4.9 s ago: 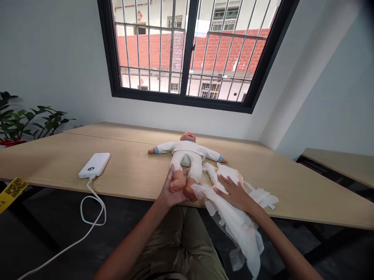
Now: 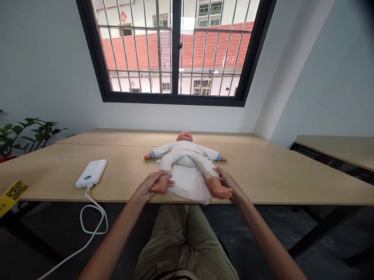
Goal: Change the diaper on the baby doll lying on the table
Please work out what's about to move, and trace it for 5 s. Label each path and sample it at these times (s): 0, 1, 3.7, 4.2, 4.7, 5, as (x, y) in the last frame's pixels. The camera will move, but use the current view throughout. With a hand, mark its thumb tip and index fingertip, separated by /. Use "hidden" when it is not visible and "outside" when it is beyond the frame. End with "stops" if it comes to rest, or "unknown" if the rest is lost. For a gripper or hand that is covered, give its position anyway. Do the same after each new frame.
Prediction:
white disposable diaper: (186, 178) (185, 179) (182, 157) stops
left hand: (171, 171)/(170, 173) (171, 172)/(177, 175) (195, 170)/(202, 164) (198, 173)/(208, 167) unknown

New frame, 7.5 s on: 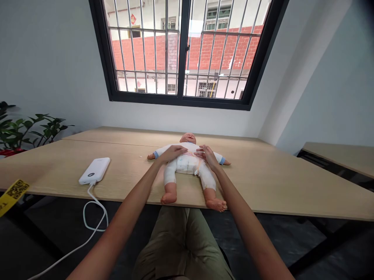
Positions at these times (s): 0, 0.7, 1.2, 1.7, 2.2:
left hand: (186, 150)/(186, 153) (164, 159)/(158, 157) (175, 150)/(170, 151) (185, 155)/(184, 155) (184, 155)/(185, 157)
right hand: (200, 145)/(199, 144) (180, 151)/(178, 151) (170, 160)/(174, 157) unknown

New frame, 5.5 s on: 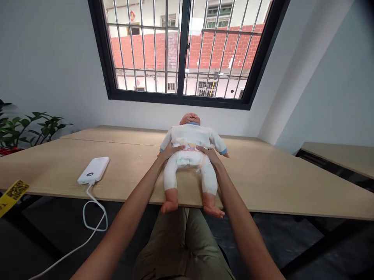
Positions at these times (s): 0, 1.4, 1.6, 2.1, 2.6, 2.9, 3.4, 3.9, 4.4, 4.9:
baby doll in white outfit: (190, 145) (214, 234) (216, 234) (215, 233) (218, 234) (215, 236) (216, 232) stops
white disposable diaper: (189, 156) (210, 275) (214, 277) (214, 277) (212, 277) (206, 273) (208, 258) outside outside outside
left hand: (187, 147)/(184, 138) (190, 249)/(179, 238) (190, 247)/(189, 266) (201, 254)/(198, 259) (187, 247)/(192, 257) (179, 243)/(180, 251) outside outside/(218, 253) outside unknown

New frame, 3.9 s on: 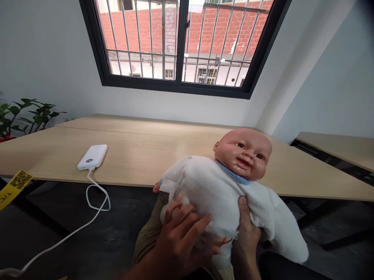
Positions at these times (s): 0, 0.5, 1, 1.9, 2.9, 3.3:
baby doll in white outfit: (212, 208) (210, 209) (210, 209) (209, 210) (190, 218) (192, 212)
white disposable diaper: (207, 245) (205, 262) (200, 262) (190, 264) (182, 262) (182, 262)
left hand: (218, 249)/(213, 223) (194, 264)/(189, 267) unknown
right hand: (240, 196)/(247, 192) (239, 193)/(243, 189) (241, 192)/(242, 189) (242, 191)/(244, 189) (211, 193)/(210, 187) unknown

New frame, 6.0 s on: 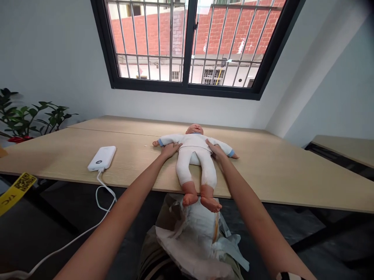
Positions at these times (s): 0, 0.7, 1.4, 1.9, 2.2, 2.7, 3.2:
left hand: (182, 144)/(178, 148) (182, 142)/(178, 146) (184, 145)/(182, 144) (181, 147)/(180, 144) (183, 152)/(183, 146) (182, 150)/(181, 148) (178, 144)/(178, 139)

